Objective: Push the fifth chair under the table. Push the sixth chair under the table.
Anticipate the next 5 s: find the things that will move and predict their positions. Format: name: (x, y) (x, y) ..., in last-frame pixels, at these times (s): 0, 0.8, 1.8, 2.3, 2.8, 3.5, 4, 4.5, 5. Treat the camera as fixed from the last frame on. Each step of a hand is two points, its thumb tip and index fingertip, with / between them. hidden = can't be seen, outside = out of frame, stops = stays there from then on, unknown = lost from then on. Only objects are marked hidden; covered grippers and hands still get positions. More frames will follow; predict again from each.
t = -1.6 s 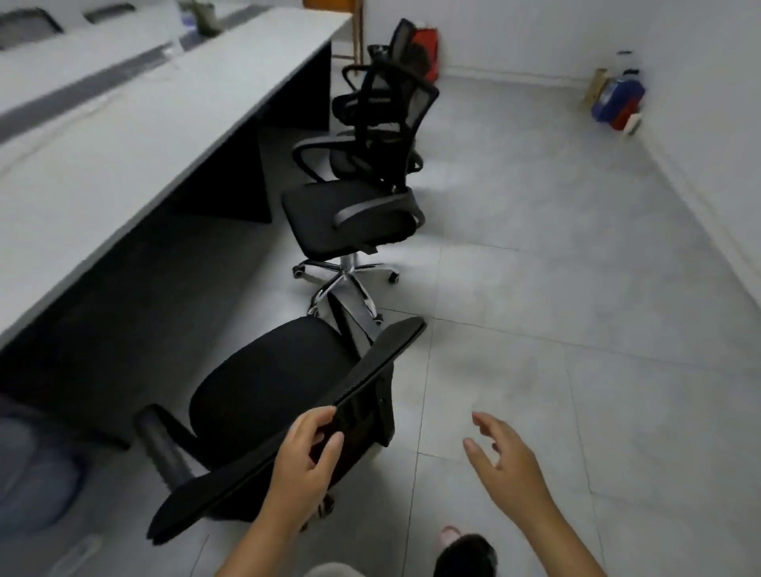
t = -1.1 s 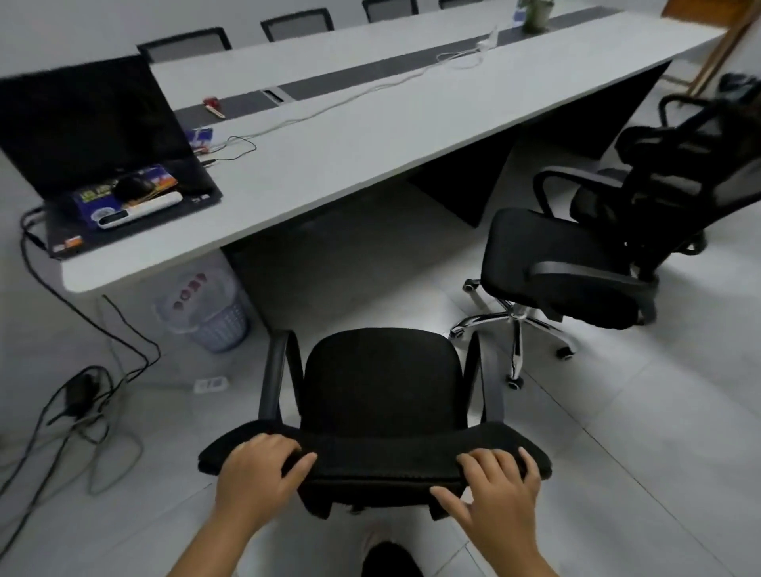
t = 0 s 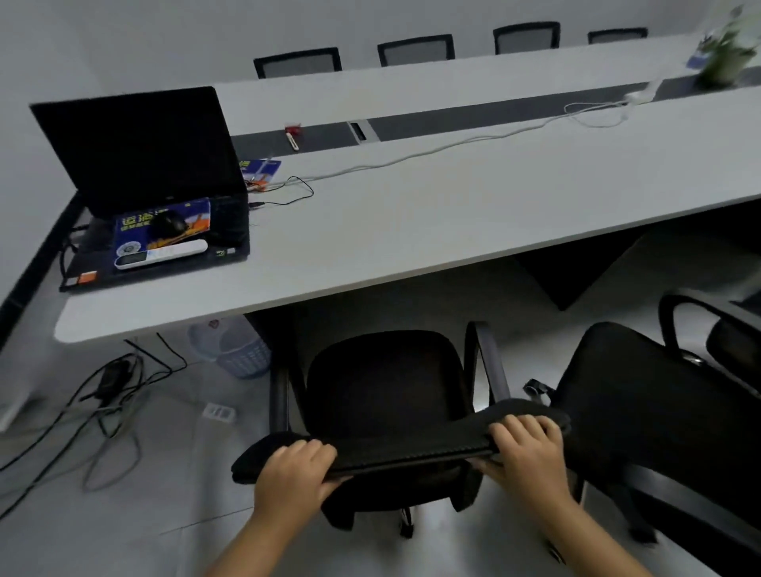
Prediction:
black mesh office chair: (390, 416) (388, 367) (379, 337) (377, 331) (376, 336) (373, 342) (367, 341) (377, 331) (377, 331)
left hand: (352, 470)/(327, 473) (346, 408)/(341, 397) (331, 338)/(317, 315) (335, 294)/(313, 303) (337, 316)/(321, 303) (339, 301)/(326, 303) (364, 288)/(355, 292) (459, 507)/(477, 504) outside
right hand: (467, 433)/(495, 438) (469, 376)/(490, 380) (420, 284)/(442, 290) (411, 271)/(431, 274) (419, 286)/(432, 276) (425, 302)/(435, 282) (429, 307)/(439, 282) outside outside

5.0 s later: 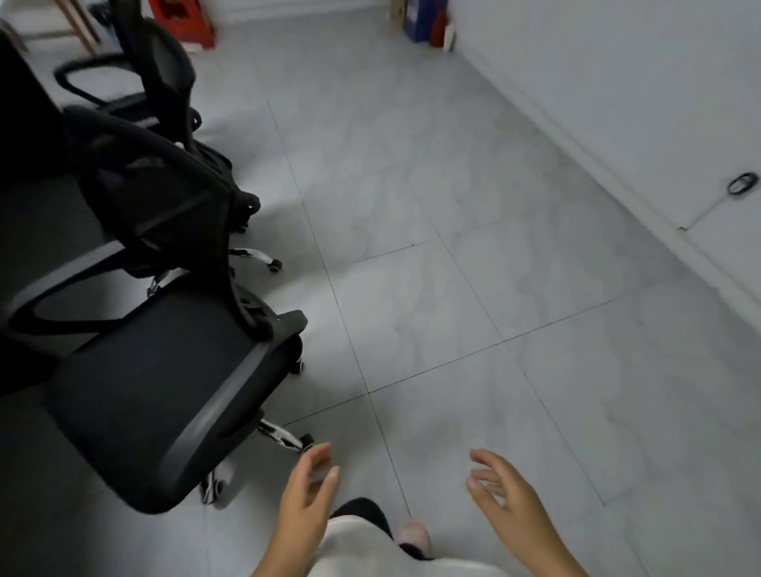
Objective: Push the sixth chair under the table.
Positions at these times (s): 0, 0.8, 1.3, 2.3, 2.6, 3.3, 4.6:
black mesh office chair: (167, 333) (167, 333) (167, 333) (194, 351) (189, 356) (135, 397) (34, 404)
left hand: (344, 469)/(339, 452) (384, 187)/(382, 174) (346, 157)/(340, 146) (160, 125)/(156, 159) (124, 133)/(133, 167) (1, 233)/outside outside
right hand: (466, 487)/(456, 457) (472, 190)/(469, 177) (389, 116)/(382, 111) (115, 119)/(113, 137) (112, 127)/(93, 110) (71, 206)/(77, 184) outside

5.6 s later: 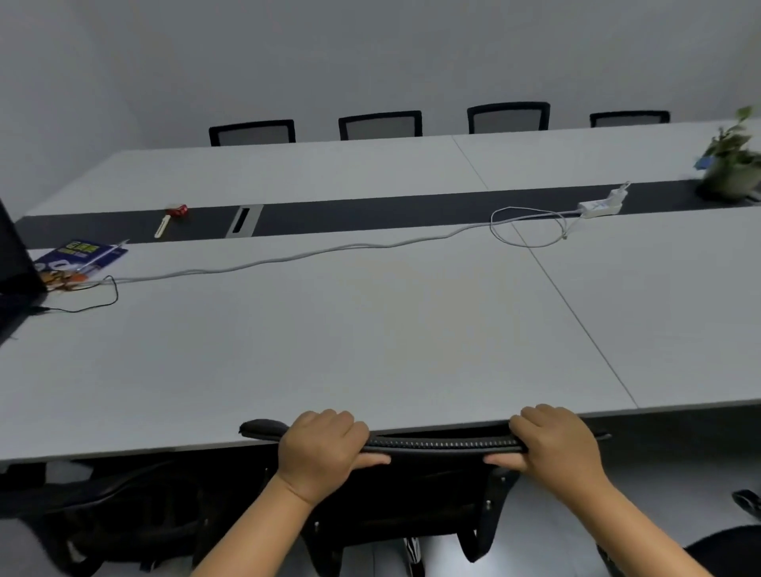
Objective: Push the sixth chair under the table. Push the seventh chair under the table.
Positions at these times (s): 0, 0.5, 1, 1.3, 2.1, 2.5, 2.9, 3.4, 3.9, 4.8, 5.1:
black mesh office chair: (410, 488) (421, 488) (403, 489) (400, 469) (437, 487) stops
black mesh office chair: (719, 553) (719, 553) (719, 553) (719, 553) (719, 553) (719, 553) (719, 553) (719, 553) outside outside outside
left hand: (392, 442)/(345, 436) (407, 444)/(361, 442) (384, 449)/(340, 446) (419, 500)/(402, 484) unknown
right hand: (478, 436)/(525, 443) (490, 440)/(535, 441) (469, 440)/(516, 440) (503, 473)/(520, 448) unknown

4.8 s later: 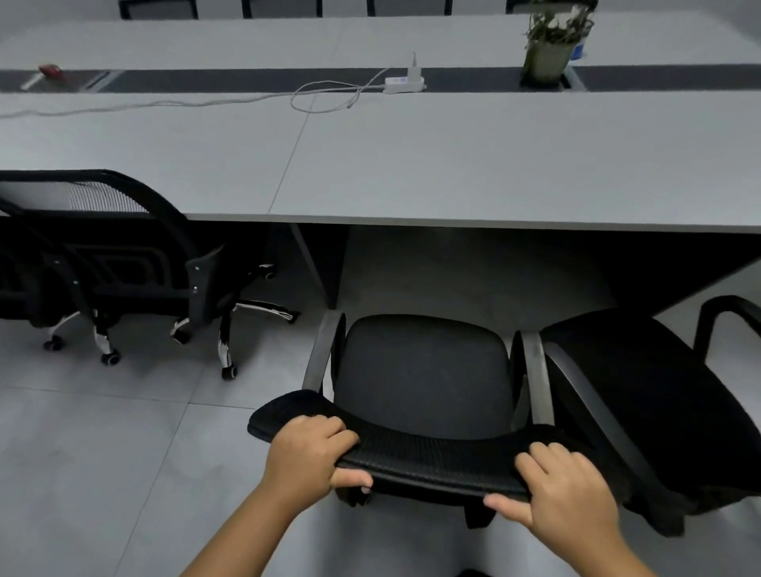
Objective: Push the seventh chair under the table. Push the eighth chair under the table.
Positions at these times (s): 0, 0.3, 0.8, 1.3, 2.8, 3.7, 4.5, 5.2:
black mesh office chair: (426, 410) (436, 373) (442, 320) (407, 297) (429, 282) stops
black mesh office chair: (660, 404) (660, 404) (660, 404) (660, 404) (660, 404) (660, 404) (621, 408) (610, 380)
left hand: (378, 455)/(349, 447) (414, 368)/(385, 376) (441, 274)/(416, 293) (385, 207)/(368, 217) (469, 342)/(489, 338) outside outside outside
right hand: (482, 474)/(531, 479) (505, 377)/(543, 387) (520, 262)/(546, 276) (451, 202)/(475, 222) (509, 436)/(526, 442) outside outside outside

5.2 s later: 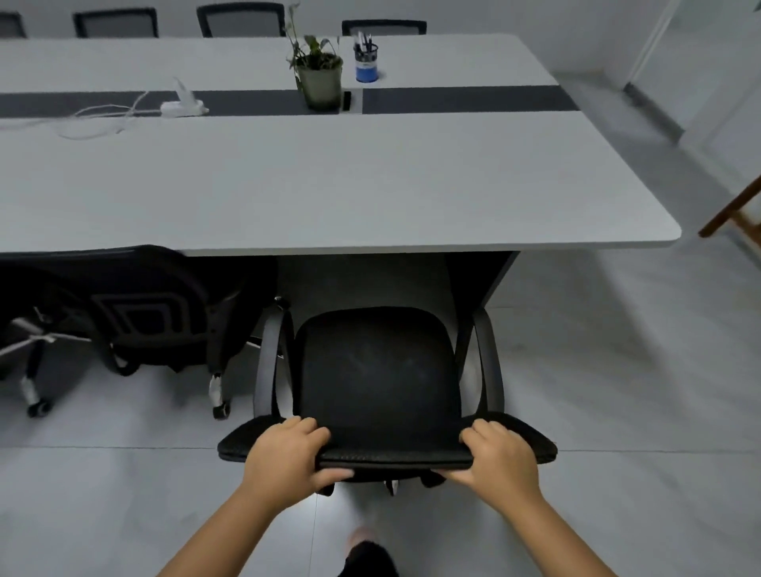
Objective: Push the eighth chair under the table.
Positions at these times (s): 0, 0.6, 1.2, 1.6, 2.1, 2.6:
black mesh office chair: (380, 393) (397, 353) (400, 338) (412, 332) (405, 329) (400, 327)
left hand: (358, 454)/(323, 465) (366, 336)/(332, 344) (378, 261)/(346, 281) (386, 235)/(359, 238) (377, 234)/(354, 243) (372, 227)/(355, 253)
right hand: (432, 465)/(465, 459) (426, 335)/(462, 355) (431, 273)/(461, 284) (440, 241)/(458, 242) (429, 238)/(453, 247) (430, 237)/(453, 254)

